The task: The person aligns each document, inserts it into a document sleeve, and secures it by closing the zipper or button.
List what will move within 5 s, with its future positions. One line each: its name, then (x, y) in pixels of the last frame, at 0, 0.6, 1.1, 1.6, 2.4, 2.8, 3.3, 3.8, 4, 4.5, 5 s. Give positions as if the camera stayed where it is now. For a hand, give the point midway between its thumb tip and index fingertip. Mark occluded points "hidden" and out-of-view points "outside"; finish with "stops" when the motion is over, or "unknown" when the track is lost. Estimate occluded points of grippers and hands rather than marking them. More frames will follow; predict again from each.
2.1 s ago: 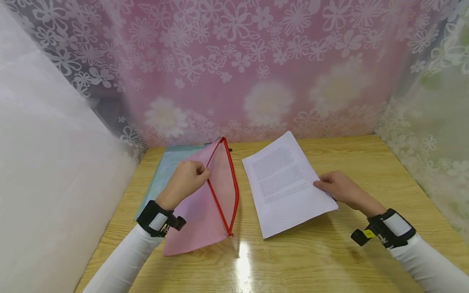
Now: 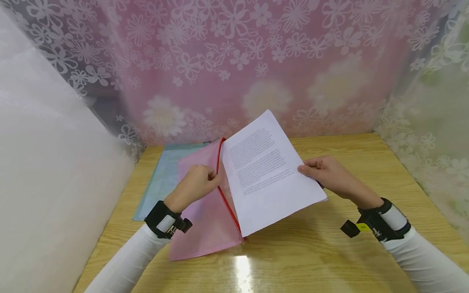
white printed document: (269, 173) (261, 170) (254, 180) (247, 182) (239, 188) (236, 192) (232, 196) (229, 199) (228, 200) (226, 201) (224, 202)
pink document sleeve with red zipper: (206, 204) (205, 204) (205, 207) (205, 203) (211, 207) (211, 208) (211, 207) (214, 207) (214, 207) (216, 208) (221, 207)
left hand: (215, 180) (216, 180) (217, 181) (220, 181) (222, 178) (223, 179) (226, 180) (231, 181) (232, 181) (234, 181) (238, 181)
right hand: (299, 171) (294, 171) (286, 179) (282, 181) (269, 189) (267, 193) (264, 198) (261, 203) (260, 204) (260, 206) (258, 208)

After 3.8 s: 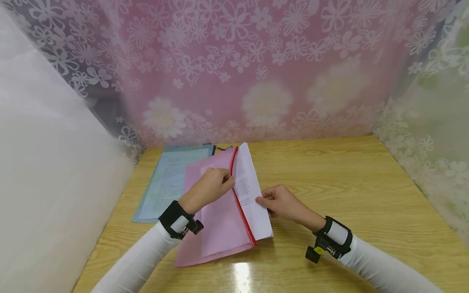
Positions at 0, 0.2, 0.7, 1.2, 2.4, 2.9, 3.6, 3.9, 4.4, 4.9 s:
white printed document: (229, 200) (228, 201) (226, 202) (225, 203) (222, 202) (222, 201) (221, 200) stops
pink document sleeve with red zipper: (214, 208) (214, 209) (216, 209) (222, 208) (221, 204) (220, 203) (220, 203) (218, 202) stops
right hand: (261, 204) (260, 205) (260, 207) (258, 209) (259, 225) (264, 237) (262, 236) (260, 238) (260, 237) (260, 234)

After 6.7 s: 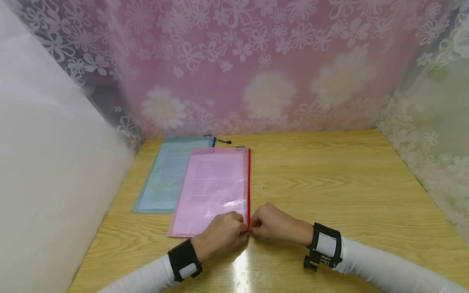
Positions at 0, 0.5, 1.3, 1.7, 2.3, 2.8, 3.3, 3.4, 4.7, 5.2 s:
white printed document: (214, 189) (213, 180) (213, 176) (220, 175) (224, 174) (229, 177) (233, 180) (233, 180) (241, 184) (241, 183)
pink document sleeve with red zipper: (214, 189) (213, 180) (213, 176) (220, 175) (224, 174) (229, 177) (233, 180) (233, 180) (241, 184) (241, 183)
left hand: (247, 235) (245, 220) (245, 212) (249, 214) (251, 215) (253, 218) (255, 223) (255, 224) (260, 231) (264, 226)
right hand: (254, 232) (252, 217) (251, 201) (258, 191) (264, 181) (271, 170) (278, 163) (279, 161) (292, 156) (286, 170)

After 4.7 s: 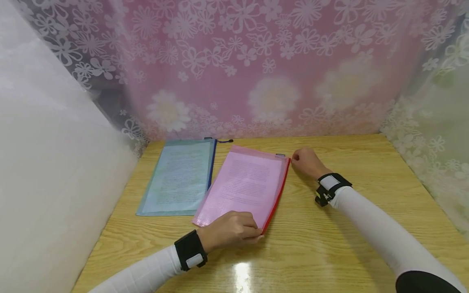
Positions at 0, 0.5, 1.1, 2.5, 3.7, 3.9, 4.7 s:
white printed document: (245, 188) (245, 187) (248, 185) (257, 190) (284, 193) (291, 192) (316, 181)
pink document sleeve with red zipper: (245, 188) (245, 187) (248, 184) (257, 189) (284, 192) (291, 191) (316, 180)
left hand: (263, 236) (268, 231) (274, 222) (226, 200) (251, 201) (258, 199) (283, 188)
right hand: (295, 160) (290, 174) (283, 194) (292, 195) (322, 198) (328, 197) (353, 189)

